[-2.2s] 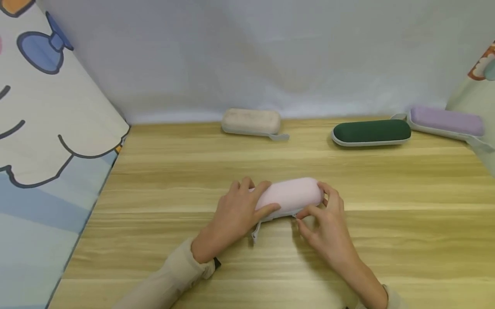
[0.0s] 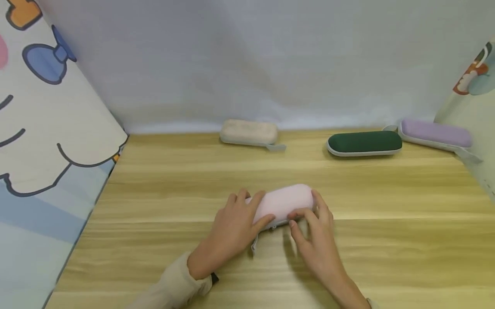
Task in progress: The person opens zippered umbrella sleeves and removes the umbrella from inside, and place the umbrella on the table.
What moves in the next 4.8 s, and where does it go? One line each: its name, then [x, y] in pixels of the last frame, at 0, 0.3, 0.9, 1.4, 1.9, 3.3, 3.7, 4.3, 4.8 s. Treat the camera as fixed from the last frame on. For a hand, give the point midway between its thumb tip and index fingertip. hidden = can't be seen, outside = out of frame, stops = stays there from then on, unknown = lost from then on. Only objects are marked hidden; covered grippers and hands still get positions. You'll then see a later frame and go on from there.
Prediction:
light teal folded umbrella: hidden hidden hidden hidden [270, 198] [277, 214] [275, 223] stops
left hand: [265, 201] [261, 206] [259, 215] [264, 216] [268, 211] [280, 213] [283, 222] stops
right hand: [285, 219] [286, 215] [285, 207] [278, 215] [284, 209] [309, 193] stops

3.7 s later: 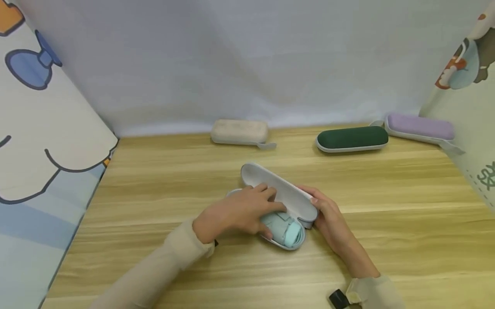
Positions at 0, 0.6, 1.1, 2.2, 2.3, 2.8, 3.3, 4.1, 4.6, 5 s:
pink zippered umbrella case: [274, 207] [272, 207] [271, 207] [274, 204] [274, 202] [271, 198] [270, 198] stops
light teal folded umbrella: [267, 221] [265, 221] [264, 221] [241, 203] [230, 195] [159, 165] [126, 167] hidden hidden [121, 175]
left hand: [275, 219] [274, 223] [275, 223] [253, 200] [243, 193] [175, 157] [137, 153] unknown

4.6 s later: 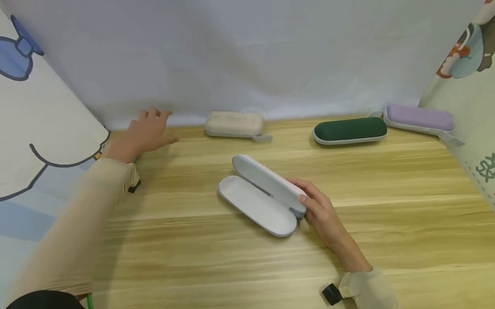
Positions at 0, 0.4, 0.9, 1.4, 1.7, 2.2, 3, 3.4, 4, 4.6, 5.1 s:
pink zippered umbrella case: [262, 195] [262, 195] [263, 196] [262, 195] [263, 195] [259, 190] [224, 171] [202, 164] [188, 161] [179, 157] [179, 156]
beige zippered umbrella case: [234, 124] [234, 124] [234, 125] [234, 125] [227, 130] [197, 134] [185, 189] [199, 224] [220, 244] [234, 245] [243, 231]
left hand: [177, 128] [213, 127] [227, 128] [225, 130] [216, 135] [189, 142] [168, 197] [182, 227] [204, 245] [218, 244] [227, 230]
right hand: [288, 186] [288, 186] [288, 186] [289, 186] [289, 185] [284, 180] [245, 159] [226, 150] [209, 140] [202, 137] [211, 135]

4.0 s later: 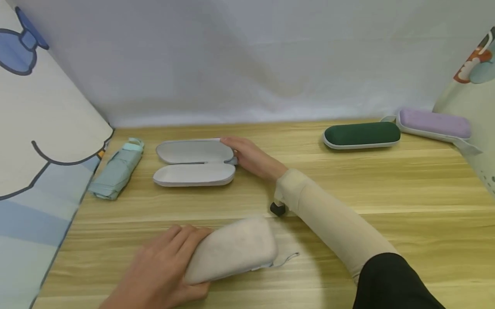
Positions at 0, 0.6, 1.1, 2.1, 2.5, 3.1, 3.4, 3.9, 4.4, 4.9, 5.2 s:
pink zippered umbrella case: [195, 163] [186, 159] stops
beige zippered umbrella case: [229, 251] [243, 253] [251, 238] [254, 219] stops
left hand: [211, 251] [225, 250] [234, 235] [236, 217] stops
right hand: [216, 141] [208, 138] [218, 136] [258, 181] [277, 194] [285, 220] [283, 228] [282, 229] [286, 228] [290, 226] [290, 224]

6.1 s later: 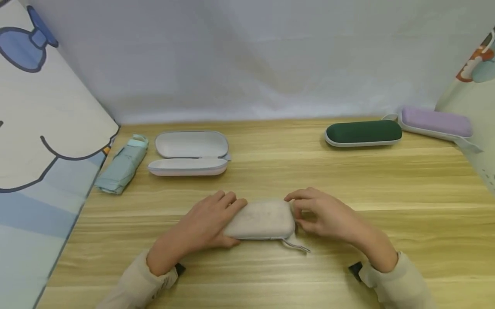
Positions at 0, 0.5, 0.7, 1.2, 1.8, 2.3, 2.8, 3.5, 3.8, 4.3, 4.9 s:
beige zippered umbrella case: [258, 221] [257, 220] [256, 220] [255, 220] [257, 222] [261, 229] [262, 233] [265, 236] [265, 234] [260, 231] [257, 229]
left hand: [241, 219] [240, 216] [239, 216] [239, 217] [239, 218] [240, 211] [244, 209] [253, 211] [250, 210] [244, 203] [267, 230]
right hand: [294, 218] [293, 222] [292, 223] [295, 220] [291, 217] [287, 218] [284, 219] [281, 219] [280, 221] [278, 225] [274, 228]

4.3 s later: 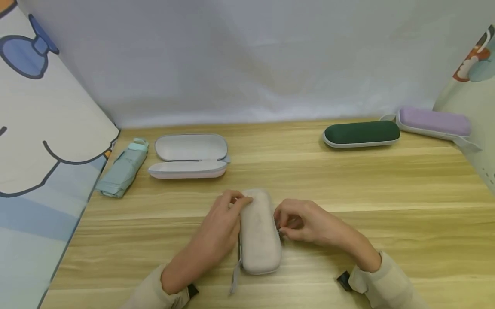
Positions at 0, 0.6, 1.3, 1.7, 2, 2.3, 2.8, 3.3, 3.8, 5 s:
beige zippered umbrella case: [259, 232] [257, 230] [257, 230] [257, 229] [258, 229] [260, 230] [262, 231] [263, 232] [264, 234] [270, 241]
left hand: [243, 204] [266, 231] [267, 236] [267, 238] [268, 239] [268, 240] [269, 241] [268, 242] [267, 243] [267, 255]
right hand: [277, 226] [273, 229] [277, 225] [279, 220] [280, 218] [282, 215] [285, 210] [284, 206] [287, 204] [290, 203]

